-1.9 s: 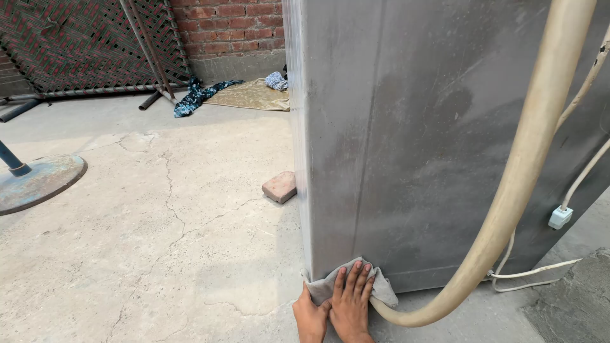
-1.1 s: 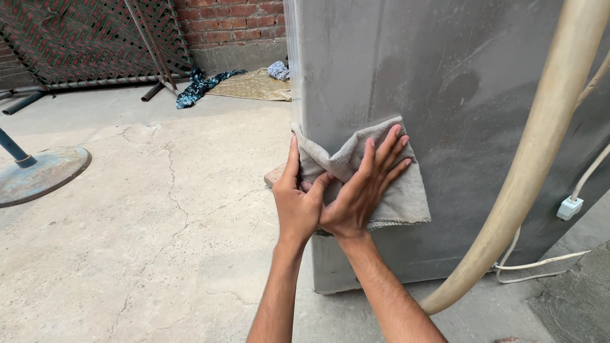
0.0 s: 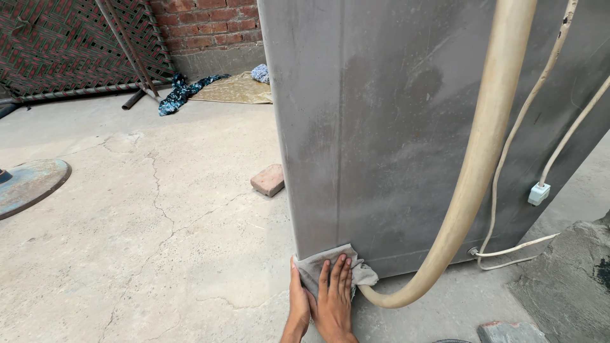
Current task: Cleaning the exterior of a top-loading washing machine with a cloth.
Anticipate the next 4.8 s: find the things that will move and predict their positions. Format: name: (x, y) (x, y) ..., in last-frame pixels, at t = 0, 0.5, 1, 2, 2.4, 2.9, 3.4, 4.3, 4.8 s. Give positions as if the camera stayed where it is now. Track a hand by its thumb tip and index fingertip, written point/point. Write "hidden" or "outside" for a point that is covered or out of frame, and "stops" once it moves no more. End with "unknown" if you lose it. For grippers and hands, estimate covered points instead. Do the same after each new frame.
grey cleaning cloth: (334, 269) (349, 142) (344, 250) (352, 118) (352, 212) (397, 163) (372, 137) (412, 117) (427, 96)
left hand: (294, 267)/(298, 255) (310, 140)/(264, 99) (310, 241)/(287, 218) (324, 129)/(270, 99) (330, 208)/(281, 198) (413, 172)/(389, 124) (403, 124)/(437, 83) (447, 113)/(475, 50) (325, 46)/outside
right hand: (305, 293)/(330, 258) (302, 145)/(368, 111) (313, 249)/(357, 237) (307, 118)/(381, 91) (318, 211)/(366, 189) (364, 165)/(422, 157) (344, 184)/(398, 165) (403, 209)/(408, 137) (393, 134)/(445, 49)

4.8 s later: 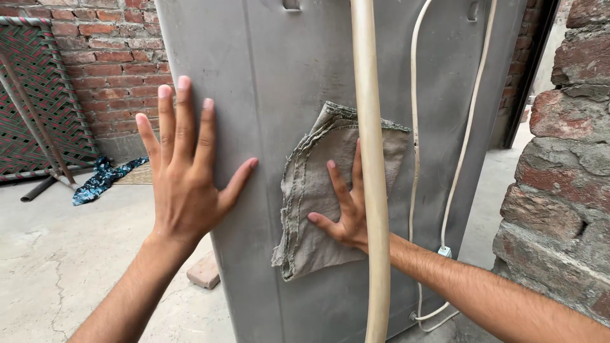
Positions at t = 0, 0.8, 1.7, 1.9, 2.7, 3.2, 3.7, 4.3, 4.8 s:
grey cleaning cloth: (329, 191) (320, 217) (363, 233) (370, 203) (371, 255) (336, 309) (422, 322) outside (433, 255)
left hand: (252, 164)/(225, 111) (207, 157)/(181, 109) (170, 152)/(194, 142) (170, 151)/(203, 140) (294, 172)/(287, 124) (359, 207)/(358, 165) (366, 220)/(367, 174) (367, 220)/(367, 177) (360, 219)/(361, 174)
right hand: (311, 217)/(334, 162) (316, 270)/(299, 220) (348, 284)/(332, 246) (334, 242)/(348, 182) (382, 309)/(360, 275) outside/(315, 329) (432, 333)/outside outside (414, 308)/(411, 266)

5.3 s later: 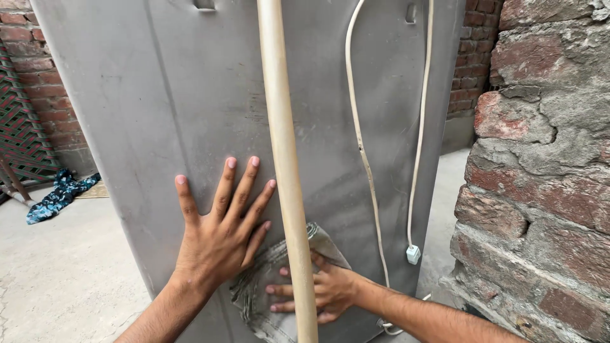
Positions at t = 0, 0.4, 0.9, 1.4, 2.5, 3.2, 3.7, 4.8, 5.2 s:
grey cleaning cloth: (284, 281) (399, 198) (339, 214) (409, 206) (379, 231) (359, 157) (330, 126) (236, 119) (248, 141)
left hand: (270, 223)/(271, 180) (278, 203)/(277, 157) (282, 181)/(273, 129) (284, 180)/(278, 130) (259, 149)/(249, 102) (239, 133)/(218, 83) (228, 128)/(216, 84) (162, 85)/(94, 31) (155, 57)/(98, 3)
right hand: (300, 310)/(272, 290) (363, 197)/(414, 166) (305, 260)/(311, 209) (403, 188)/(437, 190) (390, 183)/(407, 210) (313, 153)/(365, 129) (280, 158)/(300, 103) (188, 139)/(211, 70) (244, 189)/(219, 126)

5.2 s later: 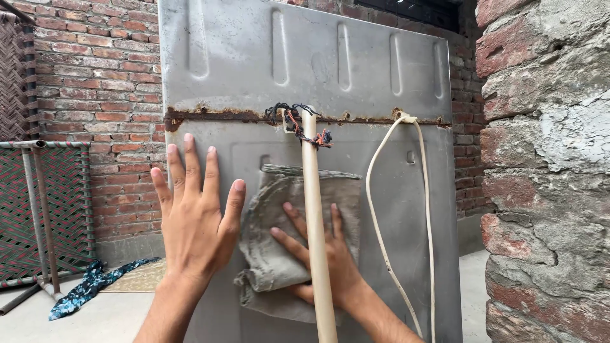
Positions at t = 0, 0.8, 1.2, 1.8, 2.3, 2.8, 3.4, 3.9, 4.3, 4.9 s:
grey cleaning cloth: (295, 243) (371, 137) (360, 75) (424, 106) (431, 76) (425, 160) (437, 92) (426, 64) (419, 72) (415, 73)
left hand: (240, 185)/(207, 150) (278, 66)/(264, 20) (314, 52)/(312, 17) (323, 58)/(311, 19) (323, 61)/(313, 23) (324, 59)/(313, 19) (322, 57)/(311, 18) (322, 55)/(312, 15) (323, 54)/(311, 15) (327, 66)/(312, 22)
right hand: (289, 290)/(273, 231) (356, 159)/(351, 116) (337, 76)/(350, 39) (406, 94)/(429, 85) (424, 69)/(441, 65) (407, 162)/(430, 140) (436, 82)/(432, 94) (406, 45)/(426, 35) (394, 55)/(410, 42) (388, 64)/(403, 42)

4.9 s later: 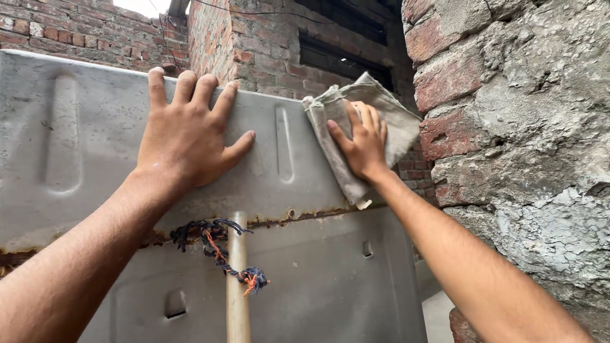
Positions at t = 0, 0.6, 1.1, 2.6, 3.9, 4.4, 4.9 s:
grey cleaning cloth: (360, 135) (382, 151) (384, 157) (395, 221) outside outside outside
left hand: (249, 134)/(227, 81) (268, 154)/(271, 109) (267, 158)/(268, 113) (296, 212)/(294, 146) (326, 279)/(315, 214) outside outside
right hand: (330, 126)/(346, 100) (363, 144)/(381, 129) (383, 149)/(400, 140) (406, 216)/(418, 206) outside outside outside

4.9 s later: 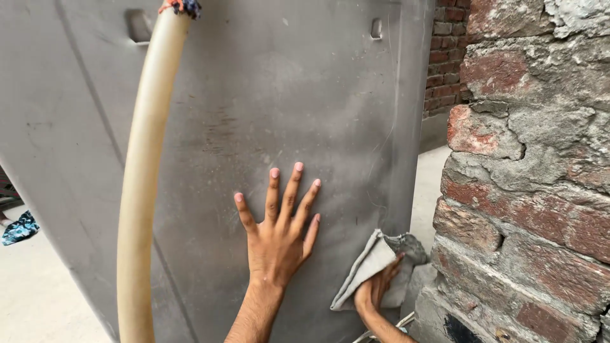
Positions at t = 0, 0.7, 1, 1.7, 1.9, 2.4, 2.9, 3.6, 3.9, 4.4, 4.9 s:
grey cleaning cloth: (378, 269) (284, 197) (355, 148) (343, 208) (366, 166) (287, 189) (370, 152) (357, 173) (284, 201) (362, 154) (250, 237)
left hand: (318, 217)/(317, 180) (230, 116)/(194, 54) (237, 120)/(199, 58) (237, 127)/(192, 63) (246, 127)/(194, 61) (253, 147)/(214, 78) (249, 155)/(216, 93) (221, 141)/(181, 85) (222, 143)/(186, 84) (220, 147)/(184, 88) (217, 160)/(176, 97)
right hand: (366, 265)/(395, 252) (251, 251)/(240, 203) (322, 158)/(349, 112) (308, 257)/(303, 217) (323, 166)/(362, 127) (234, 214)/(241, 173) (326, 137)/(369, 106) (316, 179)/(351, 135) (235, 224)/(271, 168) (305, 199)/(313, 145) (206, 306)/(184, 269)

